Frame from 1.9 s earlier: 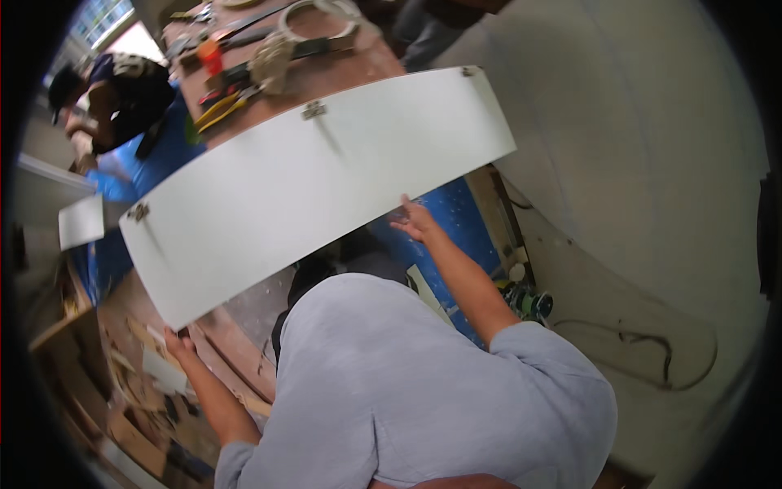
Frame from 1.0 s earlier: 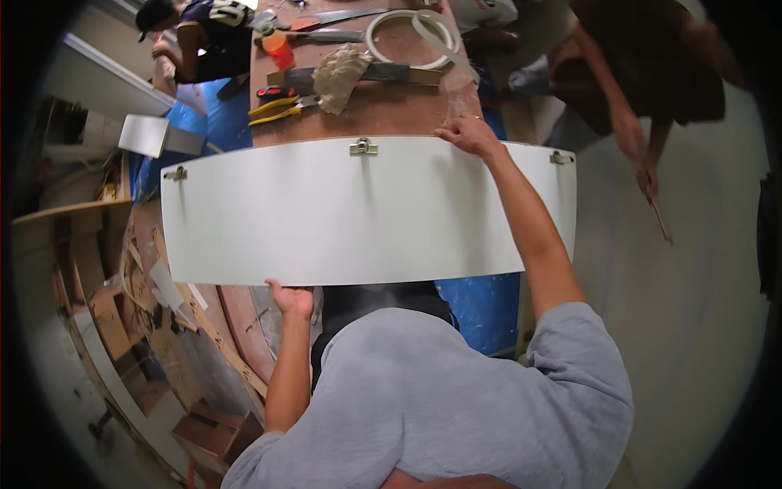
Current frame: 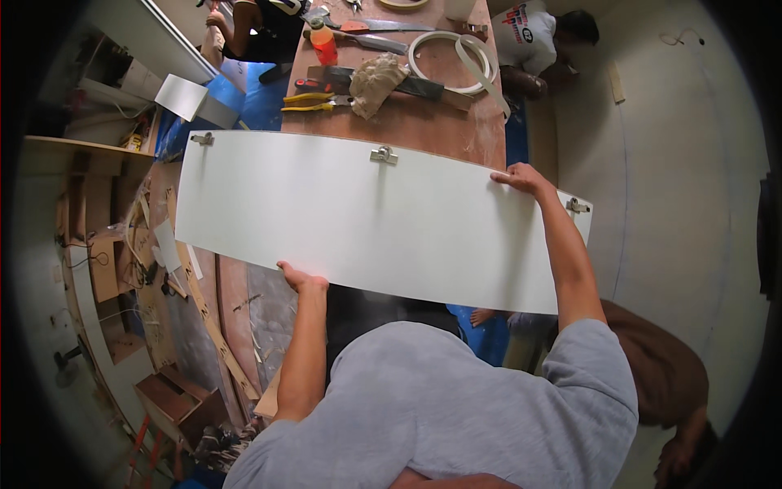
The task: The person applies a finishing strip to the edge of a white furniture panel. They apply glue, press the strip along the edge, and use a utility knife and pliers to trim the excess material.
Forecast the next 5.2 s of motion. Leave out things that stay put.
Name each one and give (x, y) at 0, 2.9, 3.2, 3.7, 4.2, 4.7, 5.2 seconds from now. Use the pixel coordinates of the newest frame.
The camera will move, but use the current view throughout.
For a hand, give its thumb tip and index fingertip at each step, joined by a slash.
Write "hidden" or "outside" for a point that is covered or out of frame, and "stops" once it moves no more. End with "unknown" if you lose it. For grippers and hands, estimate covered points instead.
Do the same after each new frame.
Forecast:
white furniture panel with hinges: (376, 220) (72, 83) (154, 109) (269, 166) (380, 204) (411, 209) (415, 211)
right hand: (492, 175)/(510, 184) (152, 306)/(158, 261) (181, 293)/(178, 262) (235, 290)/(233, 276) (322, 286)/(315, 273) (357, 274)/(352, 263) (367, 267)/(362, 259)

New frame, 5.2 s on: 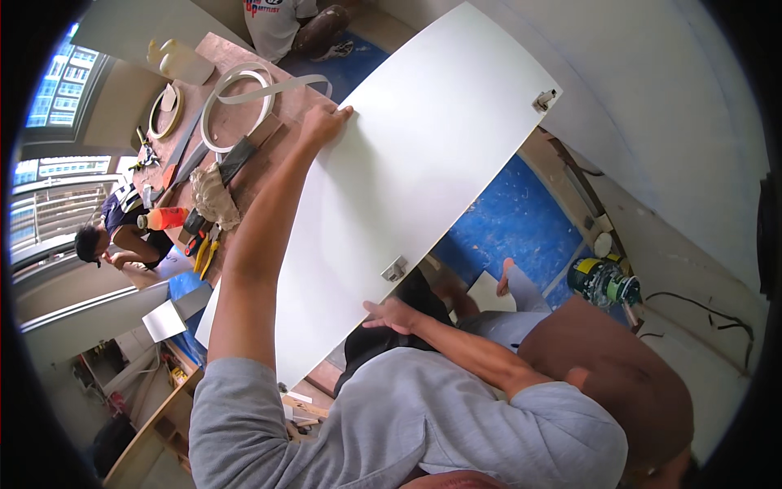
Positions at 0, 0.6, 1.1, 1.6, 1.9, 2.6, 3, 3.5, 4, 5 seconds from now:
left hand: (351, 108)/(340, 117) (352, 113)/(335, 111) (366, 201)/(360, 186) (323, 323)/(301, 319) (347, 336)/(323, 332) (470, 379)/(477, 381) (427, 338)/(426, 337) (475, 331)/(475, 335) (451, 307)/(449, 310) (233, 195)/(202, 179)
right hand: (364, 303)/(358, 298) (359, 301)/(353, 298) (369, 303)/(364, 299) (321, 226)/(314, 201) (279, 228)/(263, 198) (343, 144)/(346, 108) (353, 196)/(324, 184) (399, 52)/(403, 53) (391, 58)/(391, 61) (349, 152)/(329, 134)

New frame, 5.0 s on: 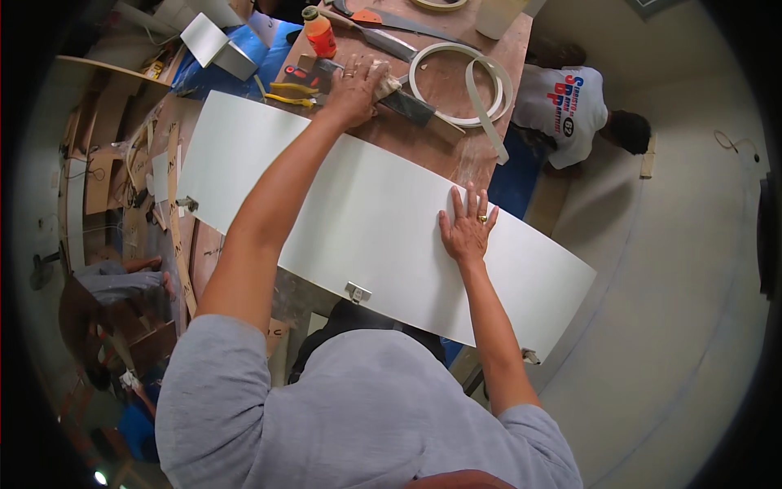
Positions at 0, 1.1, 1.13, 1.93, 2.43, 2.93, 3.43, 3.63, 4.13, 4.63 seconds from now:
crumpled beige rag: (373, 86) (375, 117) stops
metal utility knife: hidden (382, 34) (387, 18) (430, 143) (428, 216) (468, 255) (445, 271) (439, 272) (462, 271) (452, 280)
left hand: (370, 106)/(380, 68) (385, 49)/(381, 45) (392, 36)/(390, 31) (417, 143)/(415, 135) (434, 215)/(433, 211) (467, 261)/(467, 259) (448, 276)/(445, 275) (444, 278)/(441, 276) (465, 277)/(463, 275) (453, 281)/(448, 279)
right hand: (443, 213)/(456, 188) (439, 213)/(452, 188) (439, 213)/(453, 188) (578, 274)/(592, 277) (574, 267)/(580, 255) (581, 258)/(581, 255) (586, 259)/(581, 251) (578, 267)/(581, 254) (579, 275)/(578, 261) (576, 269)/(583, 256)

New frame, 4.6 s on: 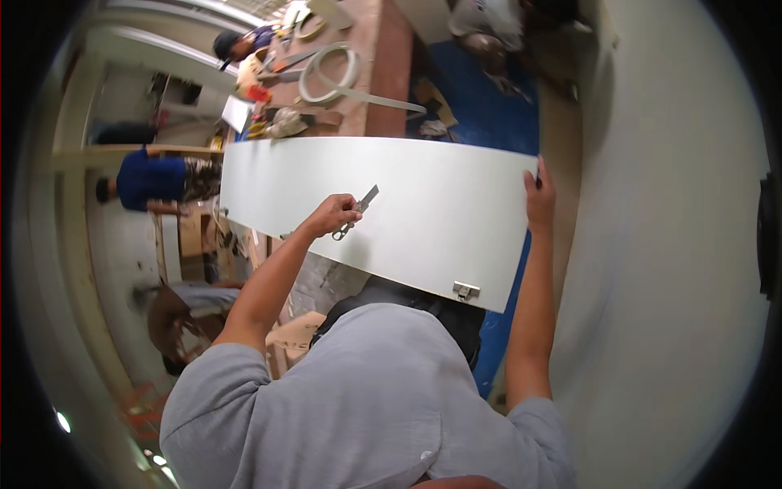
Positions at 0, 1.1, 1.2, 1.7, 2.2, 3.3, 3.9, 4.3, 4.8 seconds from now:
white furniture panel with hinges: (312, 193) (312, 193) (312, 193) (312, 193) (312, 193) (362, 200) (371, 201) stops
metal utility knife: (356, 213) (289, 184) (290, 181) (292, 164) (271, 123) hidden hidden hidden hidden
wooden stick wrapped in black sandpaper: (308, 119) (308, 119) (287, 110) (293, 105) (279, 106) (569, 174) (546, 150) (543, 149) (544, 142)
left hand: (358, 214)/(354, 213) (298, 187)/(296, 187) (300, 184)/(298, 184) (303, 163)/(302, 162) (290, 107)/(298, 105) (498, 150)/(490, 150) (503, 146)/(489, 150) stops
right hand: (525, 173)/(538, 157) (322, 118)/(311, 105) (329, 119)/(315, 102) (322, 108)/(316, 88) (309, 112)/(316, 98) (570, 173)/(559, 175) (538, 159)/(537, 147) (534, 166)/(535, 152) (536, 162)/(539, 144)

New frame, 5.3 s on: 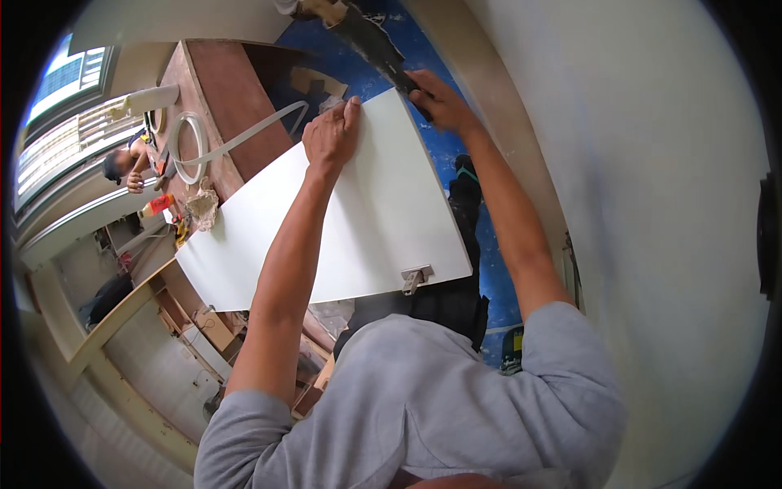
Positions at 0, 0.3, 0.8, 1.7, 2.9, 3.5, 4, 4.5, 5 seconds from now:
wooden stick wrapped in black sandpaper: (391, 68) (388, 67) (388, 74) (399, 83) (397, 69) (401, 77) (441, 101) (427, 128) (403, 96)
left hand: (353, 100)/(349, 118) (353, 99)/(347, 116) (352, 99)/(347, 111) (350, 101)/(349, 111) (351, 98)/(349, 108) (353, 100)/(350, 108) (349, 102)/(350, 110) (383, 108)/(380, 96) (380, 106)/(370, 99)
right hand: (404, 93)/(394, 73) (402, 93)/(392, 70) (406, 94)/(401, 72) (396, 86)/(398, 87) (390, 77)/(396, 74) (393, 85)/(401, 84) (433, 103)/(434, 103) (428, 129)/(430, 129) (397, 100)/(400, 98)

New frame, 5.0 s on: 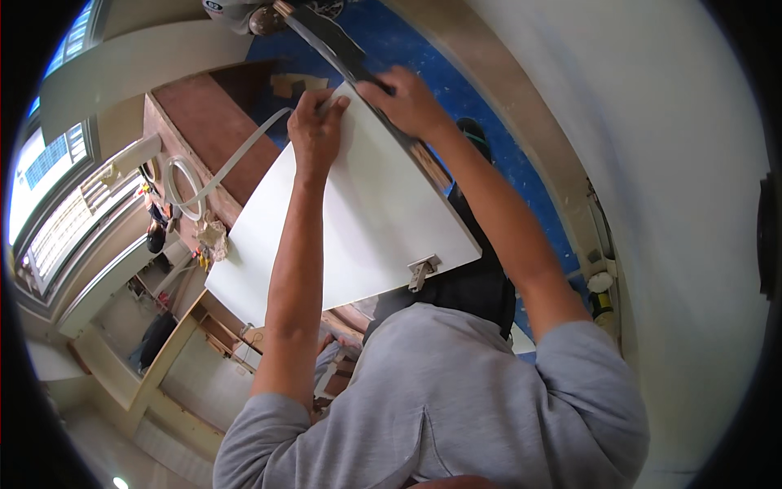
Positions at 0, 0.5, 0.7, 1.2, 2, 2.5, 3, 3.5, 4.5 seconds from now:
white furniture panel with hinges: (286, 254) (282, 253) (282, 253) (280, 255) (282, 252) (286, 249) (291, 239) (283, 237) (281, 240)
wooden stick wrapped in black sandpaper: (364, 81) (362, 78) (366, 78) (372, 80) (364, 80) (448, 98) (409, 95) (361, 81) (416, 90)
left hand: (343, 99)/(331, 94) (349, 104)/(341, 96) (349, 101)/(340, 94) (347, 103)/(338, 95) (347, 102)/(342, 88) (341, 101)/(349, 70) (342, 114)/(333, 108) (343, 122)/(337, 110) (350, 122)/(341, 110)
right hand: (356, 88)/(364, 83) (353, 89)/(364, 82) (360, 86)/(372, 81) (368, 88)/(382, 82) (362, 92)/(371, 87) (446, 103)/(447, 106) (405, 102)/(407, 102) (350, 93)/(359, 79) (404, 98)/(409, 87)

